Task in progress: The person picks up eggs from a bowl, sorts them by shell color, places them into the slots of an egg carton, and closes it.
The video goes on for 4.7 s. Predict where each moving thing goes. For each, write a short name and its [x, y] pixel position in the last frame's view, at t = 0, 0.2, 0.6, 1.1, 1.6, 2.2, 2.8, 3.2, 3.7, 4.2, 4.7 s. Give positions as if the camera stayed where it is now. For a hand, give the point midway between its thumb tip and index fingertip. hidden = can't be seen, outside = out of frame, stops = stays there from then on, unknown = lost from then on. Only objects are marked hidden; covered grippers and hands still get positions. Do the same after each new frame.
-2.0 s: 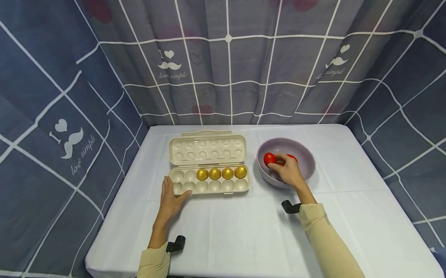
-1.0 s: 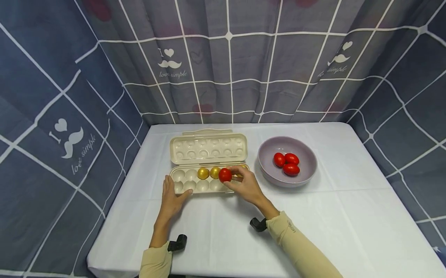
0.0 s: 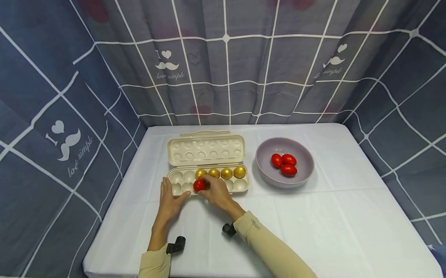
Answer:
red egg: [277, 161] [277, 161] [277, 161] [277, 161] [276, 160] [276, 160] [269, 163] [264, 164] [265, 166] [267, 159] [269, 154]
right hand: [196, 188] [196, 188] [200, 187] [232, 164] [266, 158] [275, 156] [270, 160] [265, 165] [265, 167] [267, 160] [268, 155]

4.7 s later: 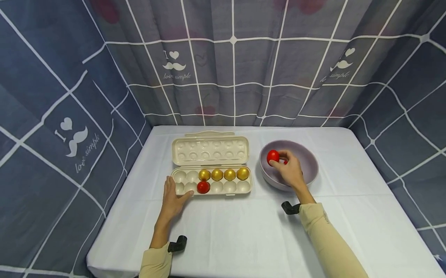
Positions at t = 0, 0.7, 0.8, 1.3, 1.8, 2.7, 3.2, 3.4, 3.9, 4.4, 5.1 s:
red egg: [273, 157] [235, 171] [229, 174] [218, 181] [216, 184] stops
right hand: [272, 158] [233, 173] [227, 175] [215, 182] [212, 185] [213, 186] [217, 183] [224, 178] [253, 167] [276, 165] [292, 162]

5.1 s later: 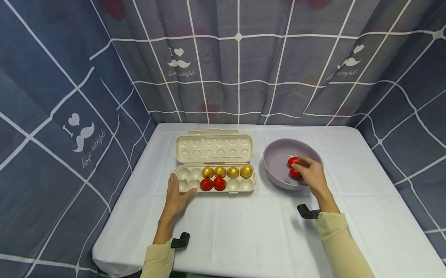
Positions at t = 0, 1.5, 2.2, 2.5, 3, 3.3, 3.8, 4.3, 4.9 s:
red egg: [295, 162] [274, 168] [275, 162] [269, 162] [239, 172] [233, 179] [233, 183] stops
right hand: [296, 161] [271, 170] [274, 162] [268, 162] [237, 174] [229, 181] [228, 184] [231, 183] [240, 173]

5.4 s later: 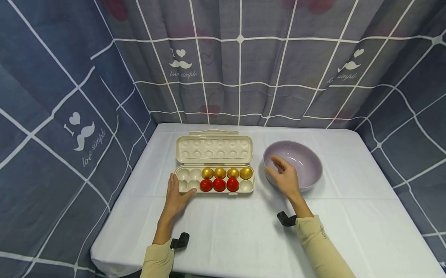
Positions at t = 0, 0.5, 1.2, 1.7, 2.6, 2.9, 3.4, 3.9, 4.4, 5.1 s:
red egg: [285, 169] [285, 169] [285, 168] [279, 169] [279, 168] [280, 165] [271, 165] [248, 182] [246, 184] [245, 184]
right hand: [268, 163] [288, 164] [287, 162] [279, 166] [277, 167] [280, 165] [269, 166] [245, 182] [245, 183] [241, 138]

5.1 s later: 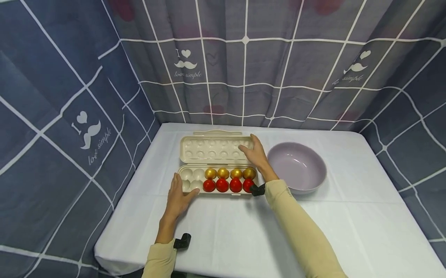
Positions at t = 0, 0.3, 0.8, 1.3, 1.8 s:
cream plastic egg carton with hinged lid: [217, 164] [217, 168] [214, 179] stops
left hand: [185, 184] [185, 183] [187, 187] [192, 191] [201, 190]
right hand: [245, 139] [243, 147] [230, 188] stops

